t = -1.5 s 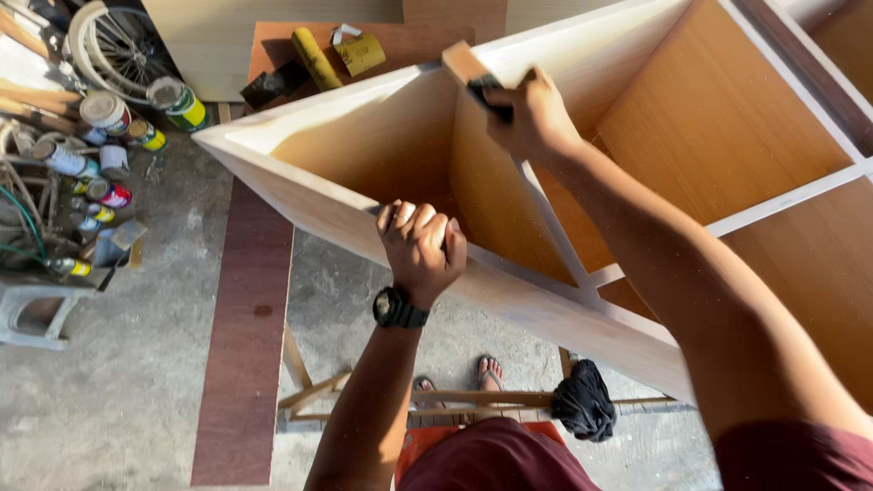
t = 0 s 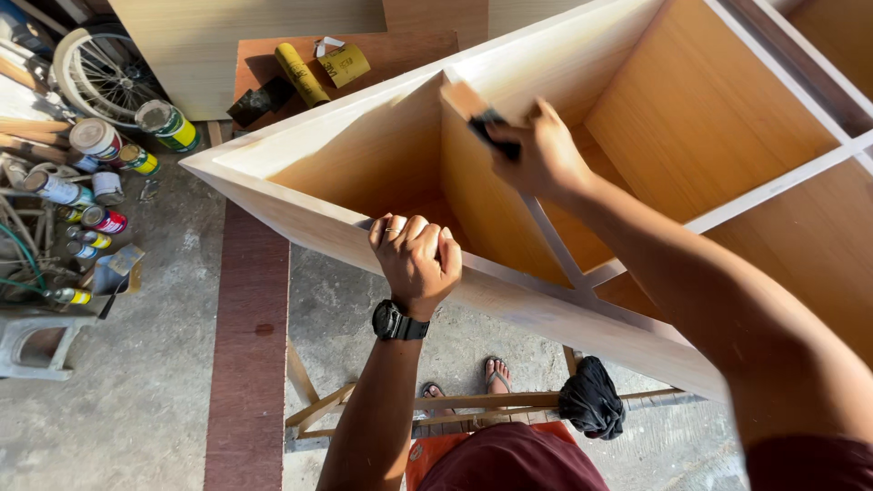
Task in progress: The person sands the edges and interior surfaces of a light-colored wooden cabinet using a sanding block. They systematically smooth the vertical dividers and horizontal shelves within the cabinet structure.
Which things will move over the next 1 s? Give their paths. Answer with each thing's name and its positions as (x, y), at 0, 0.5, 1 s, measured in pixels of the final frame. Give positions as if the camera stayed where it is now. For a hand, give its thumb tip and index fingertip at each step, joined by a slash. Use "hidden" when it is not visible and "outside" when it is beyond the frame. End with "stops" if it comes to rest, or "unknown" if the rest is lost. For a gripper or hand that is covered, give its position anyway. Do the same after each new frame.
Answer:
sanding block with black grip: (479, 117) (520, 184) (517, 174)
right hand: (494, 159)/(488, 133) (541, 216)/(530, 194) (539, 207)/(525, 185)

